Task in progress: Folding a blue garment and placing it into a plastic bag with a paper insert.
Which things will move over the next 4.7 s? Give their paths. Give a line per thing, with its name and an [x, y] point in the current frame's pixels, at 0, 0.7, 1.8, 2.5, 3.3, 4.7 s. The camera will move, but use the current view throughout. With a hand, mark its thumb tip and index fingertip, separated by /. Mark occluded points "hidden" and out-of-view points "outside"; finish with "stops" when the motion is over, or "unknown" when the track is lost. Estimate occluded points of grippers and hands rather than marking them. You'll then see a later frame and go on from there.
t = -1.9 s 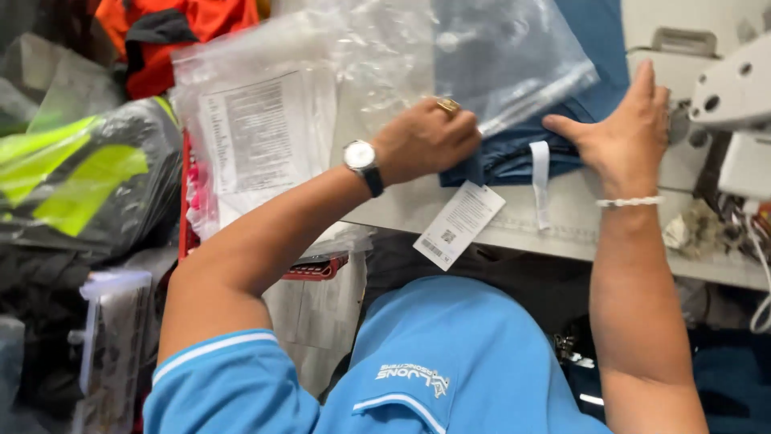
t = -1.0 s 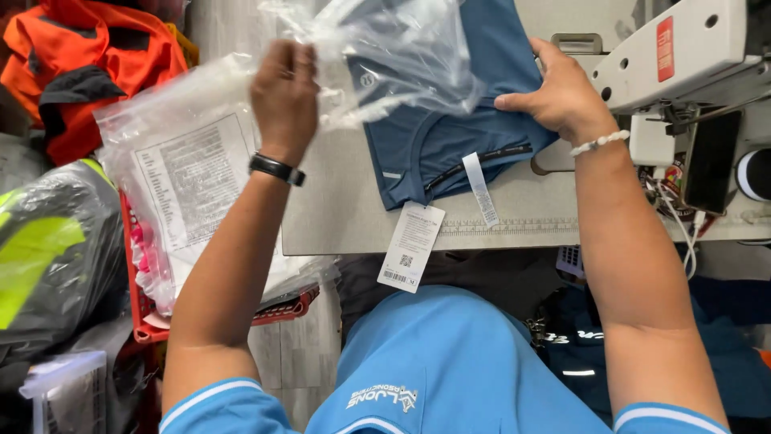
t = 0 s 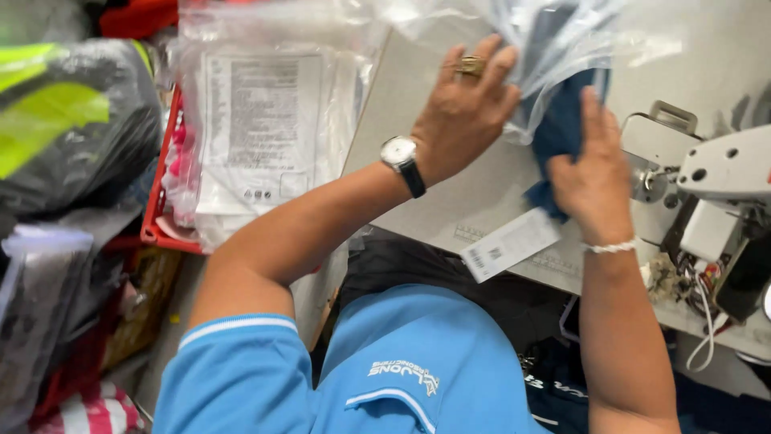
folded blue shirt with white tag: [566, 96] [620, 179] [598, 241] [585, 241] [617, 241] [514, 46]
clear plastic bag: [530, 42] [559, 99] [519, 71] [506, 69] [533, 70] [538, 53]
left hand: [507, 91]/[504, 95] [475, 92]/[475, 108] [558, 128]/[559, 113] [572, 132]/[577, 128] [592, 145]/[636, 132] [564, 162]/[590, 145]
right hand: [565, 160]/[594, 86] [644, 255]/[657, 207] [645, 328]/[658, 292] [638, 311]/[633, 290] [655, 317]/[668, 286] [555, 124]/[599, 94]

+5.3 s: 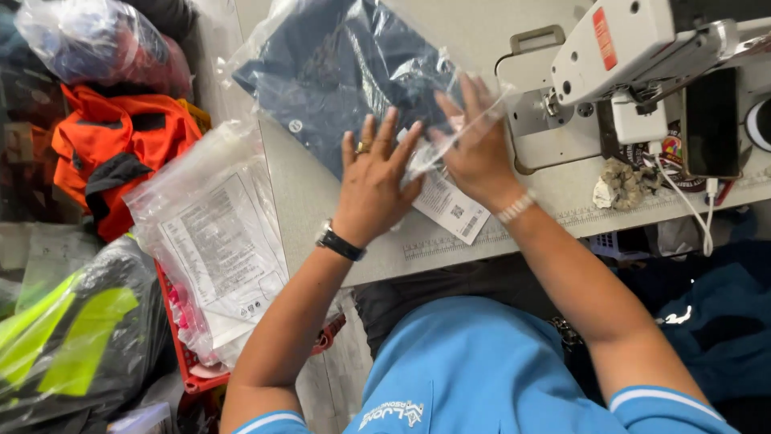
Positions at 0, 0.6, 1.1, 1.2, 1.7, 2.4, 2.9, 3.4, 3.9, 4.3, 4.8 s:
folded blue shirt with white tag: [349, 84] [373, 124] [344, 106] [347, 107] [369, 134] [381, 95] [381, 95] [401, 144] [417, 146] [416, 128] [424, 144]
clear plastic bag: [361, 84] [383, 130] [352, 115] [356, 116] [372, 145] [382, 107] [382, 107] [408, 159] [427, 161] [420, 150] [426, 159]
left hand: [425, 174]/[421, 123] [451, 182]/[470, 148] [392, 204]/[414, 157] [376, 219]/[374, 170] [351, 216]/[322, 204] [384, 82]/[345, 27] [360, 254]/[349, 230] [322, 246]/[322, 253] [427, 236]/[432, 208] [462, 246]/[467, 190] [427, 265]/[439, 185]
right hand: [428, 132]/[435, 97] [437, 209]/[447, 173] [413, 170]/[409, 131] [437, 213]/[433, 186] [467, 181]/[481, 177] [439, 167]/[436, 140] [510, 195]/[520, 175] [529, 184]/[535, 169] [544, 191]/[551, 170] [552, 193]/[555, 177] [529, 205]/[534, 197]

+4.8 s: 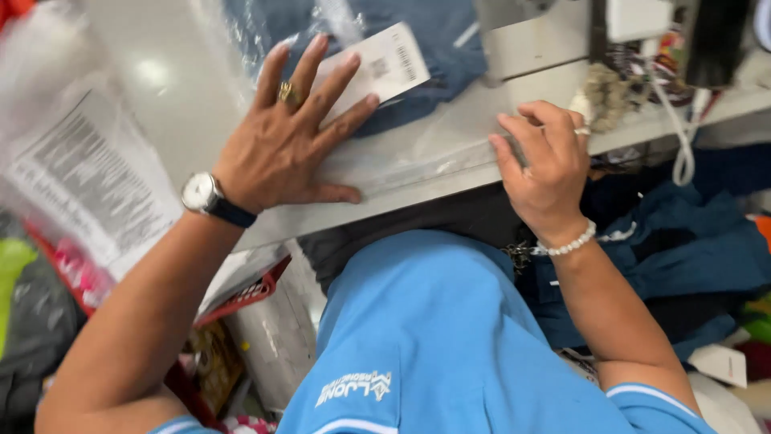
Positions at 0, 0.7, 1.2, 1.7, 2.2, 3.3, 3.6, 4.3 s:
folded blue shirt with white tag: [355, 42] [363, 64] stops
clear plastic bag: [361, 66] [365, 94] [365, 96] [364, 96] [361, 89] [371, 100] [369, 95] [358, 81]
left hand: [370, 215]/[380, 109] [283, 209]/[289, 200] [277, 209]/[288, 209] [274, 218]/[282, 213] [293, 231]/[297, 213] [382, 235]/[351, 183] [376, 229]/[353, 184] [398, 230]/[379, 180]
right hand: [498, 131]/[505, 121] [397, 172]/[388, 170] [395, 182]/[382, 173] [312, 211]/[296, 203] [314, 215]/[299, 203] [391, 201]/[379, 180] [388, 193]/[377, 175] [410, 190]/[404, 167]

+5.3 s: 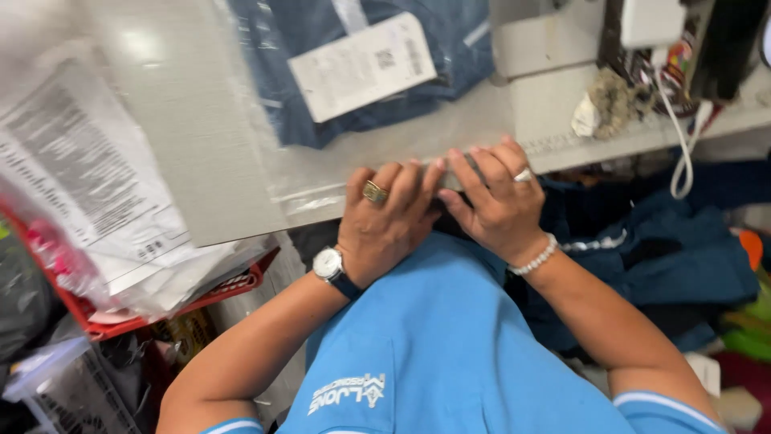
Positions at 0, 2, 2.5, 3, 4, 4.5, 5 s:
clear plastic bag: [371, 78] [371, 52] [371, 52] [371, 52] hidden hidden hidden
blue shirt packed in clear bag: hidden outside outside outside [409, 108] [419, 99] [419, 97]
left hand: [435, 206]/[439, 167] outside unknown

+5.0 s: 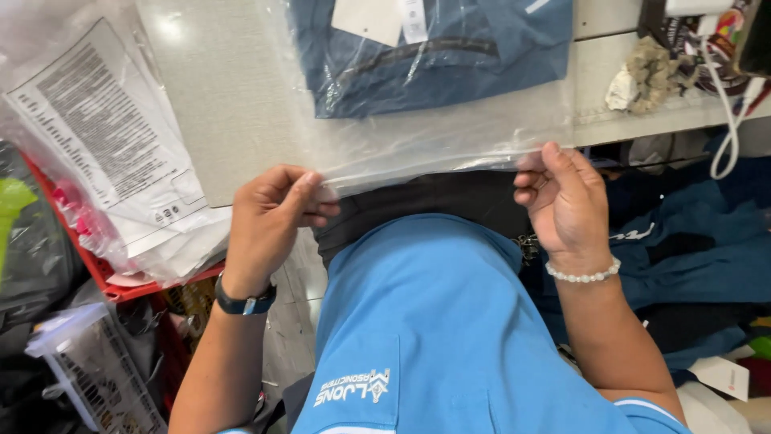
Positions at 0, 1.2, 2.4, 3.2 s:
blue shirt packed in clear bag: [428, 66] [441, 80] [439, 80] [423, 59]
left hand: [313, 173]/[322, 180] [346, 193]/[351, 204] [363, 206]/[367, 217] [354, 207]/[359, 214]
right hand: [552, 147]/[541, 153] [371, 190]/[368, 198] [416, 189]/[416, 194] [515, 161]/[516, 172]

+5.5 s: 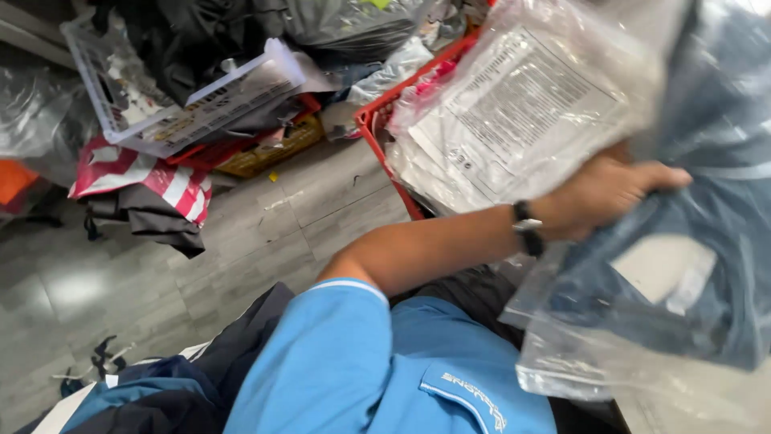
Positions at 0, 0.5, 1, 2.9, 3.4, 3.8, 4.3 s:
blue shirt packed in clear bag: [675, 229] [370, 100] [167, 14] hidden hidden hidden hidden
left hand: [687, 176]/[680, 195] [171, 1]/outside [241, 22]/[223, 17] outside outside outside [694, 350]/[709, 347]

